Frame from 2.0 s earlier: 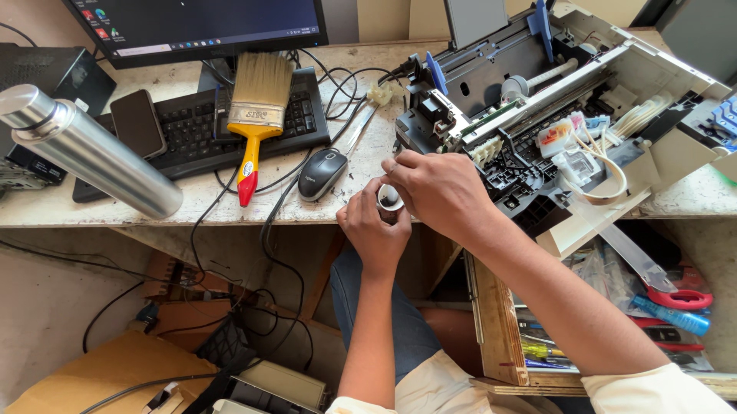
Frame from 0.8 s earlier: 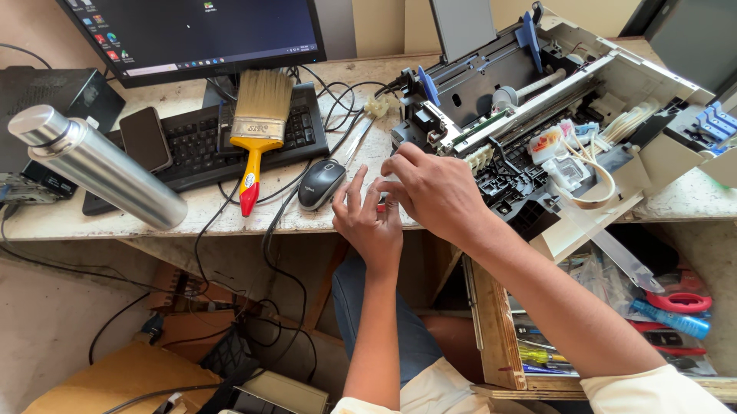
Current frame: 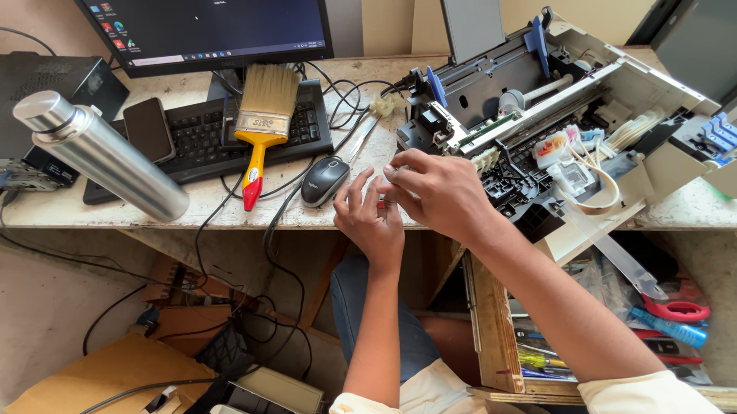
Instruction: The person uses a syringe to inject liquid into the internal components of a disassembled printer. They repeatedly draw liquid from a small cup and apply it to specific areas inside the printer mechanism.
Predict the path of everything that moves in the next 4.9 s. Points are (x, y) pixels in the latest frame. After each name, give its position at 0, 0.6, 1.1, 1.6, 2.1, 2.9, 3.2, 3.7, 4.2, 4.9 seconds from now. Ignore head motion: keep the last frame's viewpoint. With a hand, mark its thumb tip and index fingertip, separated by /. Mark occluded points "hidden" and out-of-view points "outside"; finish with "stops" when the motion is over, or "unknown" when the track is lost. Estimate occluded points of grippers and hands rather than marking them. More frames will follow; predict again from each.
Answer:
clear plastic syringe: (387, 179) (392, 185) (392, 176) (365, 176) (388, 184) (390, 178) (385, 182) (387, 180) (385, 180) (391, 181)
right hand: (386, 191)/(391, 178) (397, 192)/(387, 173) (396, 181)/(401, 143) (376, 210)/(365, 152) (409, 185)/(388, 164) (405, 187)/(390, 167) (405, 193)/(388, 172) (405, 185)/(390, 167) (402, 189)/(386, 171) (411, 183)/(399, 168)

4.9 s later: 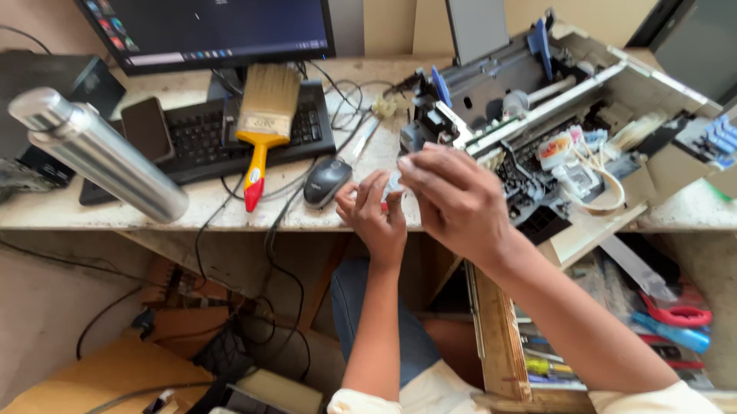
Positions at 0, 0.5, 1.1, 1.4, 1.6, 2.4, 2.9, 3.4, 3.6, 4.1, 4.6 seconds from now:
small red and white paper cup: (386, 205) (378, 203) (386, 203) (391, 207) (407, 217) (420, 218) (88, 304) (63, 234) (62, 225) (164, 197) (164, 197)
clear plastic syringe: (395, 182) (394, 177) (392, 181) (395, 182) (410, 172) (481, 139) (475, 121) (477, 135) (465, 139) (510, 129) (710, 313)
left hand: (400, 183)/(390, 173) (398, 179)/(389, 170) (398, 181)/(388, 174) (411, 185)/(389, 171) (423, 198)/(368, 170) (401, 205)/(357, 177) (175, 246)/(110, 246) (118, 218)/(53, 214) (117, 212)/(55, 210) (271, 216)/(250, 219) (538, 334)/(531, 322)
right hand: (417, 184)/(405, 169) (415, 179)/(405, 167) (405, 179)/(398, 167) (409, 178)/(404, 165) (425, 166)/(423, 153) (515, 113)/(521, 112) (494, 116)/(490, 107) (505, 121)/(499, 110) (486, 125)/(490, 116) (539, 126)/(539, 89) outside/(725, 309)

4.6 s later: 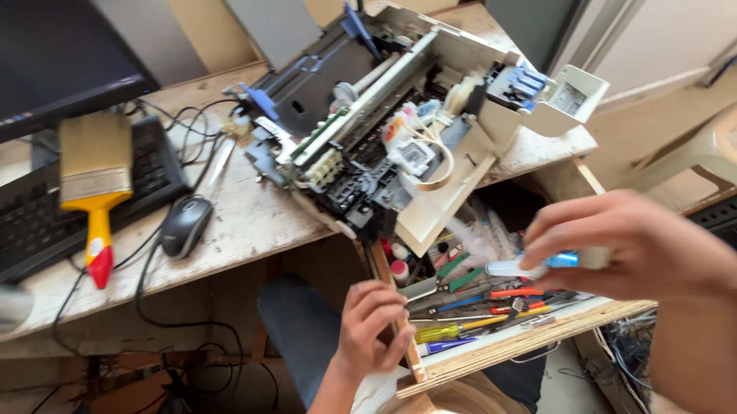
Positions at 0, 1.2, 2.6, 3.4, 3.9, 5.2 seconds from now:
clear plastic syringe: (516, 269) (444, 134) hidden hidden hidden hidden
print head assembly with ink dampers and tubes: (407, 138) (407, 138) (373, 129) (332, 148) (329, 161) (343, 140)
left hand: (411, 323)/(402, 315) (422, 335)/(420, 334) (368, 170)/(336, 155) (304, 175)/(291, 163) (299, 180)/(290, 165) (294, 171)/(306, 146)
right hand: (544, 282)/(523, 263) (428, 146)/(436, 119) (380, 90)/(366, 71) (349, 149)/(327, 134) (350, 173)/(332, 140) (321, 152)/(313, 116)

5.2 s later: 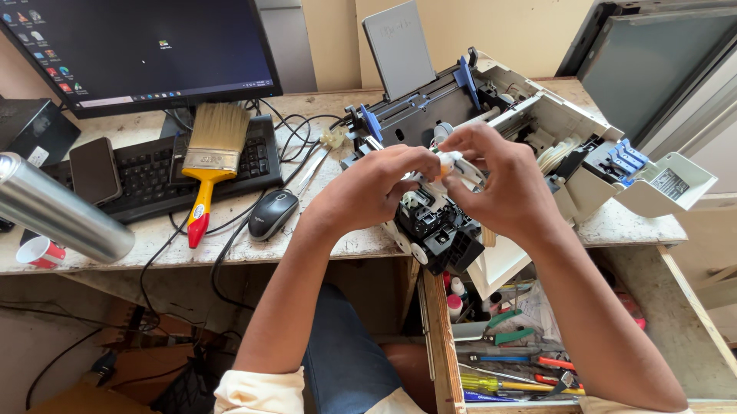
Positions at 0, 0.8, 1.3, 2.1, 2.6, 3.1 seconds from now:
print head assembly with ink dampers and tubes: (449, 173) (431, 189) (429, 192) (430, 195) (432, 195) (445, 185)
left hand: (413, 188)/(436, 169) (422, 197)/(428, 168) (441, 228)/(413, 178) (440, 224)/(408, 170) (432, 231)/(394, 188) (449, 221)/(412, 175)
right hand: (445, 177)/(448, 146) (441, 188)/(439, 175) (428, 193)/(441, 172) (470, 215)/(471, 172) (489, 229)/(466, 184) (497, 219)/(492, 181)

